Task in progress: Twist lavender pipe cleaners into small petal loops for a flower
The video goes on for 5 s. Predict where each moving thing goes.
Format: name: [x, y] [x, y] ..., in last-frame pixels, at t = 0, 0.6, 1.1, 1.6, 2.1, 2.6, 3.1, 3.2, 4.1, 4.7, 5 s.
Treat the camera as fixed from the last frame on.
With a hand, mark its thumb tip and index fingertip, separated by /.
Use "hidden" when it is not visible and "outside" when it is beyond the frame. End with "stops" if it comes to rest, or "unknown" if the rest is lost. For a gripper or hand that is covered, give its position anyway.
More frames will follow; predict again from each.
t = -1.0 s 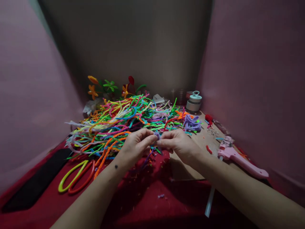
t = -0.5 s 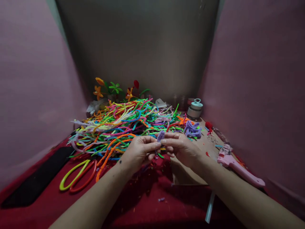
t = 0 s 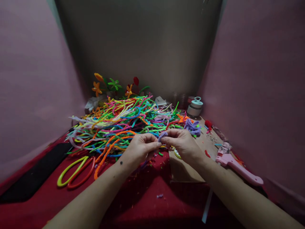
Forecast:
small lavender pipe cleaner loop: [163, 135] [164, 137] [164, 137] [163, 140] [162, 135] [165, 134] [165, 136] [165, 135] [160, 140] stops
right hand: [162, 139]/[162, 140] [163, 142]/[162, 132] [164, 140]/[163, 133] [165, 134]/[165, 138] [163, 138]/[161, 141] [164, 140]/[164, 143] [162, 141]/[166, 146] [162, 141]/[166, 146] [160, 151]/[165, 155] stops

